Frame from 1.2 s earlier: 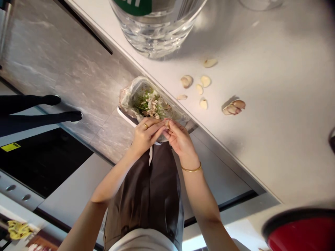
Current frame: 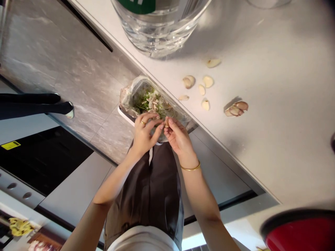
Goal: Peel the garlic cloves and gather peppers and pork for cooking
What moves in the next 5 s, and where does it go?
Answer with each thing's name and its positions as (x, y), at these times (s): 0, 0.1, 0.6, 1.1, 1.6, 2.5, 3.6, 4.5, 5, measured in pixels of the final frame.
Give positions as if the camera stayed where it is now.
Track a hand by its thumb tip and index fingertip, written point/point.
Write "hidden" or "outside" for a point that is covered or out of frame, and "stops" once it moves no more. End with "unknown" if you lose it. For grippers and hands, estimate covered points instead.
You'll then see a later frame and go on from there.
large garlic clove: (166, 123) (165, 123) (164, 126) (164, 130) (164, 127) (164, 130) (166, 127) (163, 125) (163, 128)
left hand: (161, 125)/(162, 121) (161, 126)/(163, 121) (161, 131)/(165, 127) (150, 121)/(153, 122) (162, 129)/(163, 126) (162, 132)/(163, 130) (161, 127)/(164, 124) (158, 128)/(162, 124) (159, 131)/(164, 123)
right hand: (169, 119)/(168, 119) (167, 121)/(167, 118) (166, 124)/(166, 121) (166, 127)/(163, 126) (163, 130)/(163, 124) (160, 135)/(162, 126) (166, 132)/(165, 121) (166, 131)/(160, 123) (167, 133)/(162, 124)

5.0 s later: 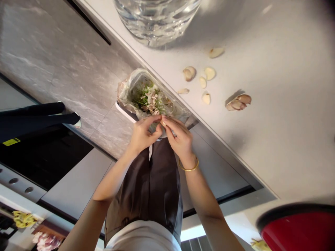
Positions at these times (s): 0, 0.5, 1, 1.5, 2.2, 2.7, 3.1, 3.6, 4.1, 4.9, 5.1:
left hand: (159, 126)/(164, 118) (156, 126)/(163, 120) (158, 127)/(163, 119) (161, 125)/(160, 123) (161, 121)/(162, 115) (155, 126)/(161, 121) (162, 126)/(160, 122) (161, 126)/(161, 123) (157, 125)/(159, 125) (160, 124)/(163, 117) (160, 125)/(163, 119)
right hand: (167, 128)/(161, 118) (166, 130)/(159, 121) (166, 130)/(164, 117) (166, 127)/(164, 113) (167, 125)/(167, 114) (165, 130)/(160, 122) (167, 127)/(164, 117) (166, 126)/(160, 117) stops

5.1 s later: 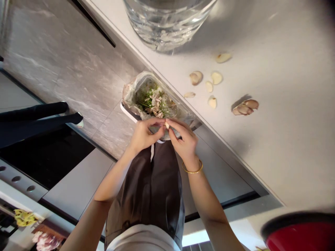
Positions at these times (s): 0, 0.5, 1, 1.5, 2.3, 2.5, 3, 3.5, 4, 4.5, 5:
large garlic clove: (167, 125) (164, 127) (178, 123) (173, 124) (173, 121) (170, 122) (175, 124) (172, 126) (174, 131) stops
left hand: (165, 128)/(167, 122) (162, 129)/(165, 125) (157, 117)/(160, 115) (166, 125)/(168, 123) (169, 124)/(170, 120) (165, 122)/(167, 122) (158, 119)/(158, 124) (169, 126)/(172, 119) (171, 129)/(170, 127) (155, 121)/(160, 124) (171, 130)/(171, 129)
right hand: (171, 129)/(166, 121) (170, 130)/(162, 123) (175, 126)/(183, 119) (170, 127)/(175, 122) (172, 124)/(174, 117) (169, 125)/(172, 118) (176, 126)/(175, 118) (177, 126)/(172, 122) (177, 129)/(172, 126) (179, 130)/(173, 127) (174, 132)/(172, 122)

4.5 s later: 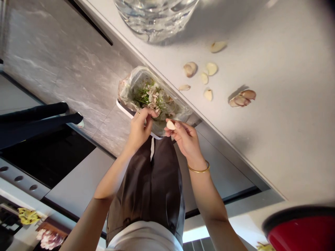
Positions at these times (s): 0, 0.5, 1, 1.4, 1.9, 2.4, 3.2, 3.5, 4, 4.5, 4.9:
large garlic clove: (171, 125) (172, 124) (168, 124) (169, 120) (165, 121) (177, 120) (169, 118) (173, 120) (171, 120) (177, 115) (225, 79)
left hand: (151, 116)/(156, 118) (167, 124)/(167, 123) (159, 117)/(159, 121) (162, 122)/(163, 120) (157, 118)/(158, 119) (157, 110)/(152, 117) (166, 118)/(168, 117) (167, 121)/(170, 107) (169, 123)/(170, 118) (160, 117)/(163, 118) (154, 112)/(164, 108)
right hand: (175, 123)/(169, 121) (169, 126)/(168, 116) (167, 129)/(166, 119) (168, 125)/(169, 115) (166, 123)/(166, 115) (181, 115)/(174, 113) (169, 117)/(173, 104) (175, 117)/(175, 102) (173, 118)/(177, 102) (181, 113)/(176, 108) (219, 86)/(229, 69)

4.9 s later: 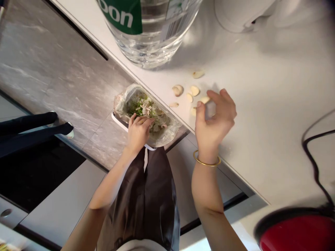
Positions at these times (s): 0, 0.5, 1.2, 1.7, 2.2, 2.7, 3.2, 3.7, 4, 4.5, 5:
large garlic clove: (204, 100) (200, 83) stops
small slender garlic clove: (174, 105) (168, 112) (156, 138) (158, 137) (160, 150) (155, 151) (153, 143) (157, 142) (158, 143) (156, 143) (152, 134)
left hand: (147, 125)/(156, 120) (156, 122)/(157, 116) (153, 131)/(150, 144) (154, 137)/(153, 141) (156, 153)/(155, 154) (155, 156)/(146, 162) (149, 144)/(146, 157) (153, 147)/(155, 143) (153, 148)/(156, 143) (150, 148)/(154, 143) (149, 134)/(150, 139)
right hand: (201, 105)/(206, 93) (172, 115)/(168, 112) (154, 140)/(154, 144) (159, 137)/(162, 146) (164, 147)/(168, 157) (157, 152)/(159, 161) (154, 144)/(152, 139) (156, 147)/(158, 138) (157, 147)/(159, 139) (158, 146)/(156, 138) (158, 136)/(157, 133)

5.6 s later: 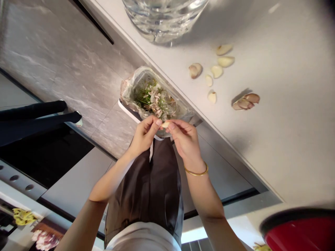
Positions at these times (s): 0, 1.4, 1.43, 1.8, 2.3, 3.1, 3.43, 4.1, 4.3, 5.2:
small slender garlic clove: (165, 125) hidden hidden (207, 92) stops
plump garlic clove: (195, 70) (197, 68) (196, 72) (168, 118) (163, 123) (168, 126) (167, 130) (170, 119) (169, 120) (163, 122)
left hand: (163, 120)/(161, 128) (165, 114)/(165, 113) (165, 113)/(165, 111) (169, 120)/(171, 107) (157, 120)/(160, 114) (165, 132)/(172, 128) (165, 133)/(168, 134) (167, 122)/(168, 116) (163, 124)/(168, 118) (153, 117)/(154, 120)
right hand: (168, 124)/(166, 121) (191, 77)/(193, 65) (191, 81)/(192, 70) (169, 121)/(165, 116) (173, 121)/(169, 121) (169, 122)/(168, 129) (168, 126)/(170, 134) (172, 118)/(169, 113) (170, 118)/(166, 115) (164, 120)/(160, 115)

